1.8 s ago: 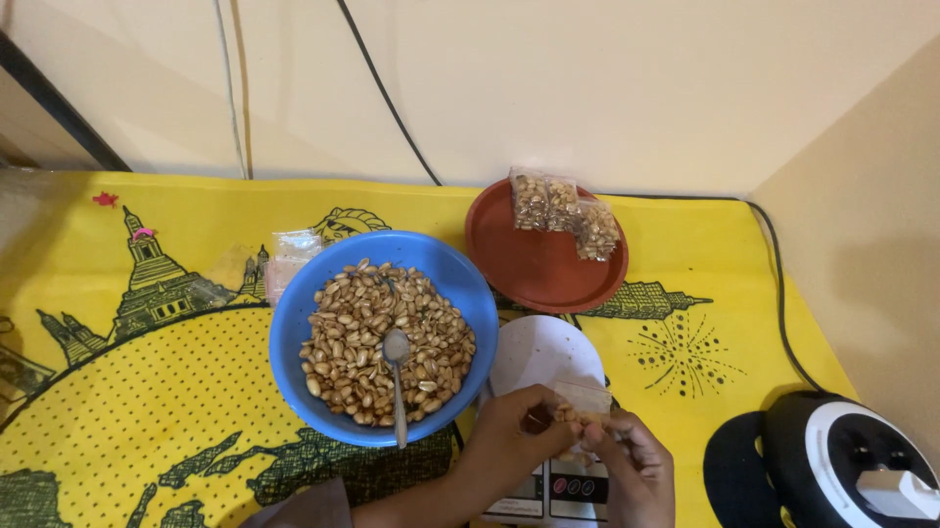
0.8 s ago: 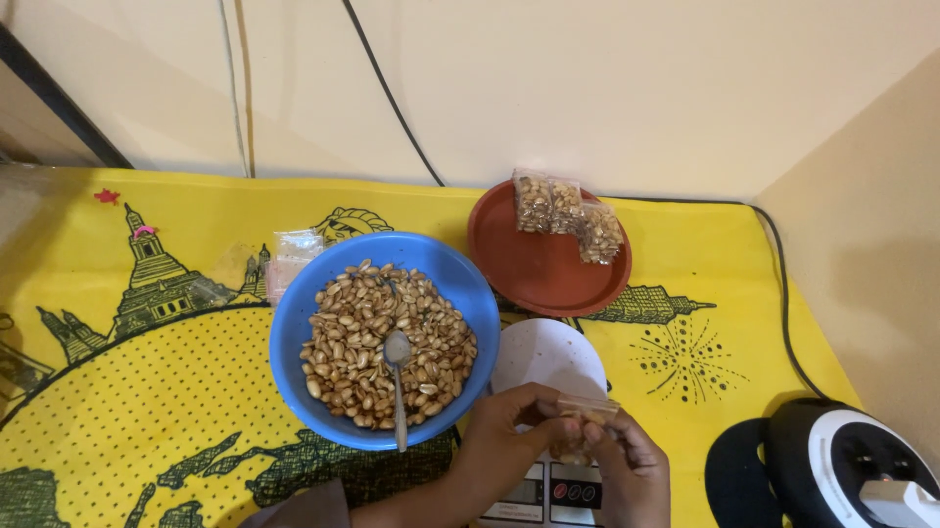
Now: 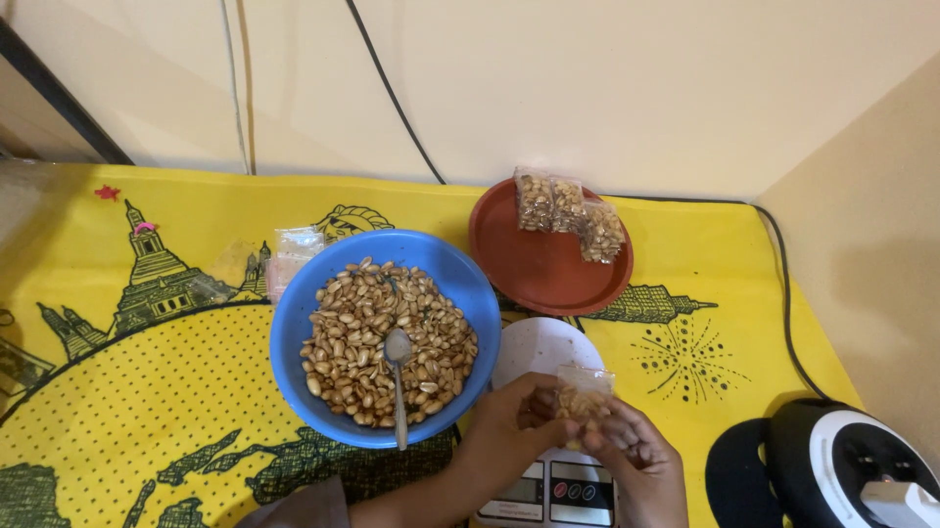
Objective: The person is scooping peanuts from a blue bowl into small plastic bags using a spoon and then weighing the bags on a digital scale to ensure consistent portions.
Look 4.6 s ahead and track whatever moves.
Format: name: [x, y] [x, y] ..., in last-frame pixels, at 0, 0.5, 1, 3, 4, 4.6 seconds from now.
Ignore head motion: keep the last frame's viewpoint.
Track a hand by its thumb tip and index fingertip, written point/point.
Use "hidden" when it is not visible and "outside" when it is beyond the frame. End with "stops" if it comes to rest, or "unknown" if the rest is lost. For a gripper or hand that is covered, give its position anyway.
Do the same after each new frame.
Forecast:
small plastic bag of peanuts: [583, 402] [587, 400] [581, 401] [567, 251] [552, 251] [552, 251]
metal spoon: [399, 384] [399, 384] [399, 384] [399, 384] [420, 398] [424, 380]
right hand: [585, 439]/[602, 395] [590, 441]/[608, 394] [584, 443]/[594, 415] [574, 268]/[573, 263] [434, 448]/[416, 431] [430, 436]/[424, 412]

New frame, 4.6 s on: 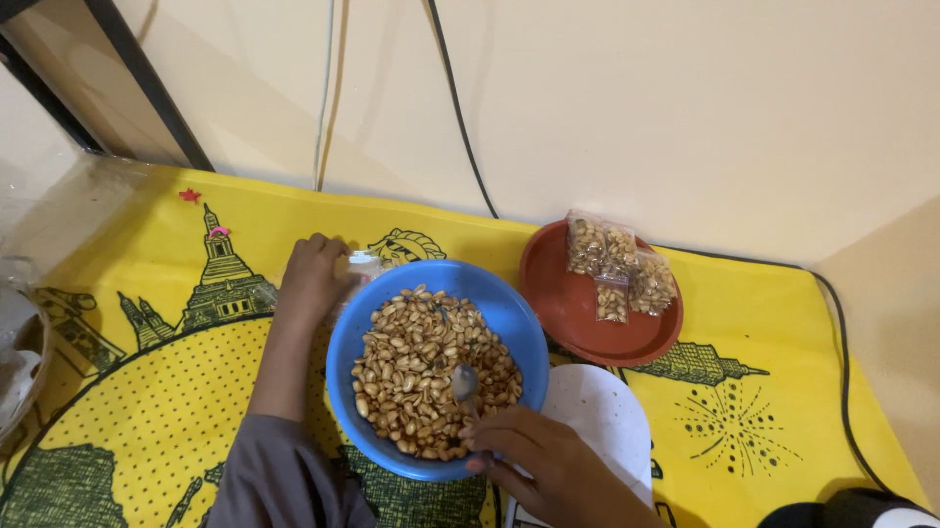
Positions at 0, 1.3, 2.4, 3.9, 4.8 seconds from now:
metal spoon: [473, 411] [521, 340] [558, 370] [501, 393] [530, 378]
small clear plastic bag: hidden hidden hidden [356, 268] [363, 227]
left hand: [361, 279]/[347, 256] [343, 268]/[342, 258] [366, 283]/[345, 249] [341, 254]/[336, 260] [346, 235]/[321, 201]
right hand: [473, 469]/[470, 444] [554, 367]/[533, 340] [648, 412]/[624, 404] [518, 405]/[503, 380] [547, 369]/[540, 338]

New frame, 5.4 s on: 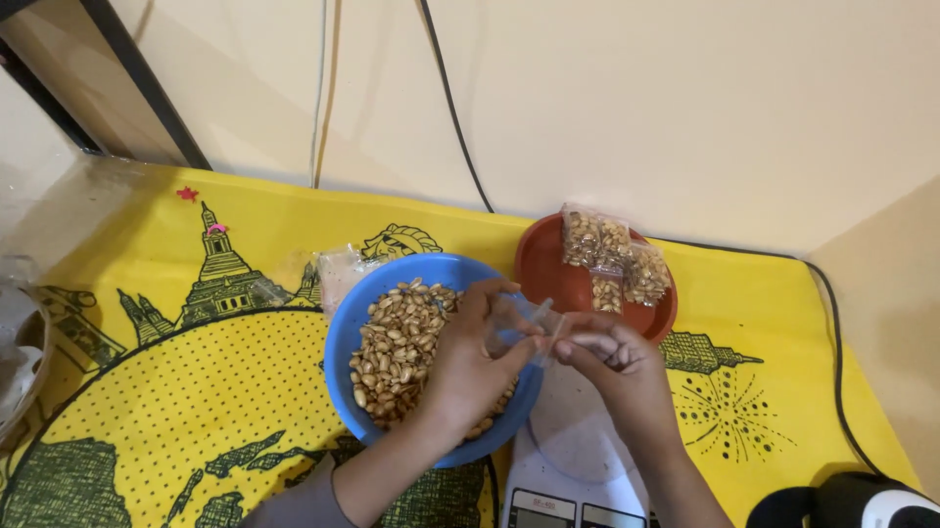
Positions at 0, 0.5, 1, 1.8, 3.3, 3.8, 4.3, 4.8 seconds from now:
metal spoon: [491, 335] [457, 306] [457, 306] [457, 306] [457, 306] [467, 348] [474, 324] [467, 299]
small clear plastic bag: [539, 329] [553, 337] [554, 342] [555, 362] [528, 348] [450, 294] [426, 285] [412, 282]
left hand: [538, 338]/[517, 288] [565, 361]/[554, 350] [551, 362]/[558, 360] [541, 369]/[529, 383] [543, 368]/[546, 325] [472, 313]/[467, 268] [448, 299]/[437, 249] [443, 290]/[425, 240]
right hand: [559, 347]/[559, 330] [564, 359]/[567, 337] [555, 373]/[566, 362] [574, 368]/[567, 360] [561, 361]/[546, 357] [475, 335]/[480, 326] [471, 316]/[470, 282] [456, 301]/[458, 298]

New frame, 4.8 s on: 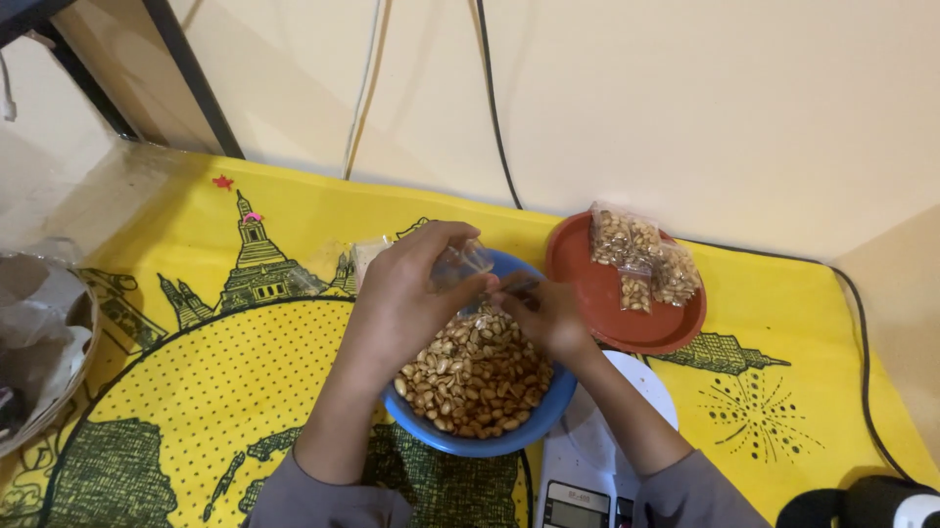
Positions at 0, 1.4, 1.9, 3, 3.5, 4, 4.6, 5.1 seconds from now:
metal spoon: [508, 292] [592, 329] [544, 338] [526, 351] [554, 341] [546, 337] [560, 334] [586, 330]
small clear plastic bag: [463, 273] [491, 327] [491, 347] [461, 325] [459, 326] [483, 354] [494, 357] [499, 345]
left hand: [493, 281]/[476, 231] [503, 343]/[504, 299] [504, 361]/[505, 321] [483, 328]/[474, 293] [483, 330]/[472, 293] [505, 365]/[503, 315] [519, 395]/[513, 320] [503, 372]/[500, 317]
right hand: [491, 294]/[491, 291] [617, 308]/[586, 315] [549, 333]/[533, 332] [517, 352]/[507, 353] [576, 322]/[564, 322] [562, 344]/[550, 335] [560, 338]/[534, 342] [599, 343]/[586, 331]

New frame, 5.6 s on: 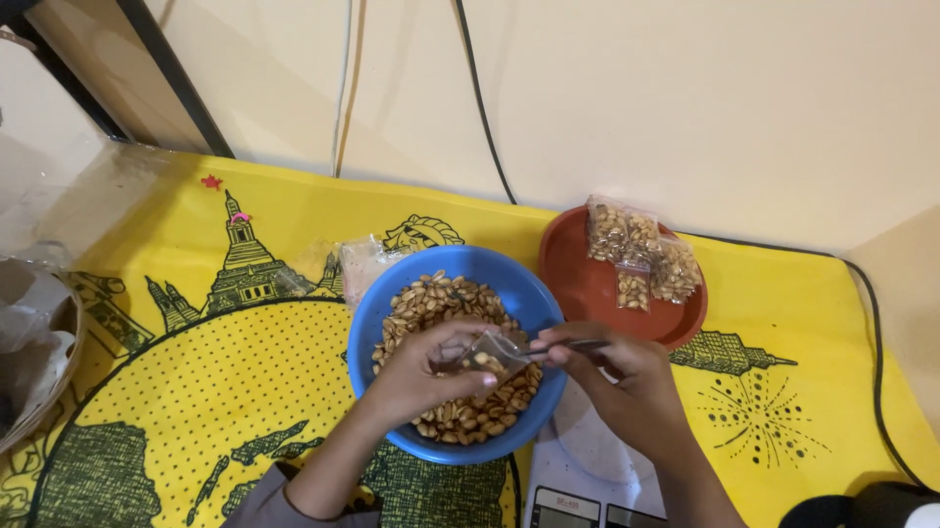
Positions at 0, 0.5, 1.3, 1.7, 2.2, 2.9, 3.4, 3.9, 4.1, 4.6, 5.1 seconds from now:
metal spoon: [546, 349] [556, 351] [527, 368] [547, 330] [507, 357] [578, 308] [554, 338] [558, 341] [540, 355] [547, 349] [664, 385]
small clear plastic bag: [489, 356] [488, 357] [463, 387] [434, 327] [433, 329] [458, 368] [477, 373] [476, 375] [476, 377] [475, 379] [474, 361]
left hand: [491, 378]/[499, 331] [488, 376]/[499, 354] [466, 356]/[500, 362] [420, 301]/[448, 287] [421, 304]/[446, 290] [463, 327]/[490, 326] [479, 341]/[501, 349] [482, 343]/[510, 349] [482, 344]/[514, 352] [480, 344]/[506, 354] [486, 354]/[502, 327]
right hand: [554, 355]/[541, 339] [577, 354]/[566, 341] [543, 375]/[531, 365] [564, 315]/[557, 332] [521, 339]/[508, 347] [619, 294]/[601, 294] [585, 341]/[567, 331] [594, 343]/[574, 337] [569, 356]/[551, 349] [582, 348]/[559, 340] [717, 403]/[696, 385]

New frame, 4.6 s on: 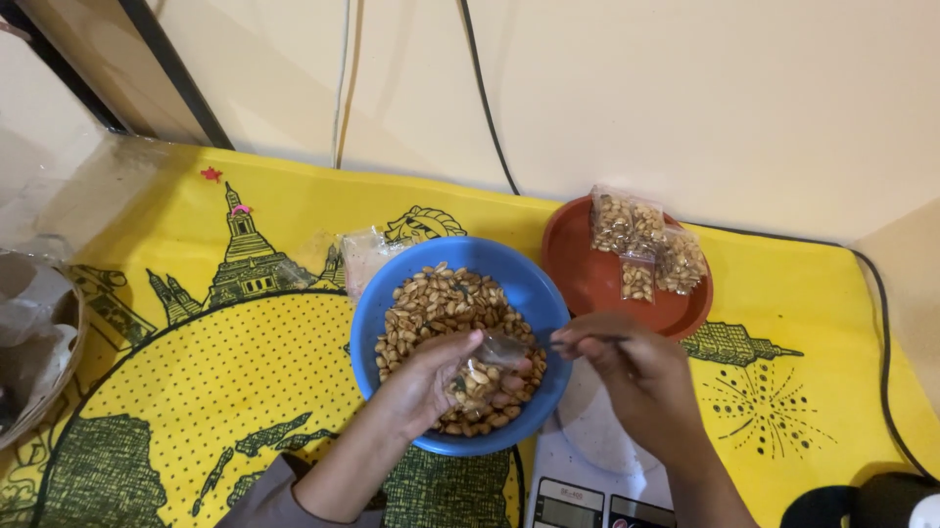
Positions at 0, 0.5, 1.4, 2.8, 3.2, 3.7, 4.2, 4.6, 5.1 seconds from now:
metal spoon: [552, 345] [672, 380] [545, 345] [598, 343] [738, 392] [755, 400] [760, 410] stops
small clear plastic bag: [479, 374] [478, 356] [454, 341] [482, 381] [533, 412] [652, 393] [645, 396] stops
left hand: [484, 339]/[510, 349] [490, 349]/[506, 322] [431, 301]/[468, 302] [494, 362]/[521, 361] [543, 415]/[545, 415] [651, 408]/[665, 366] [648, 407]/[650, 364] [627, 442]/[631, 396] [621, 432]/[632, 399]
right hand: [588, 343]/[565, 335] [726, 399]/[705, 380] [571, 318]/[561, 312] [647, 361]/[638, 345] [812, 403]/[805, 391] [810, 408]/[800, 401] [818, 412]/[807, 402] [812, 412]/[798, 403] [810, 407]/[797, 399]

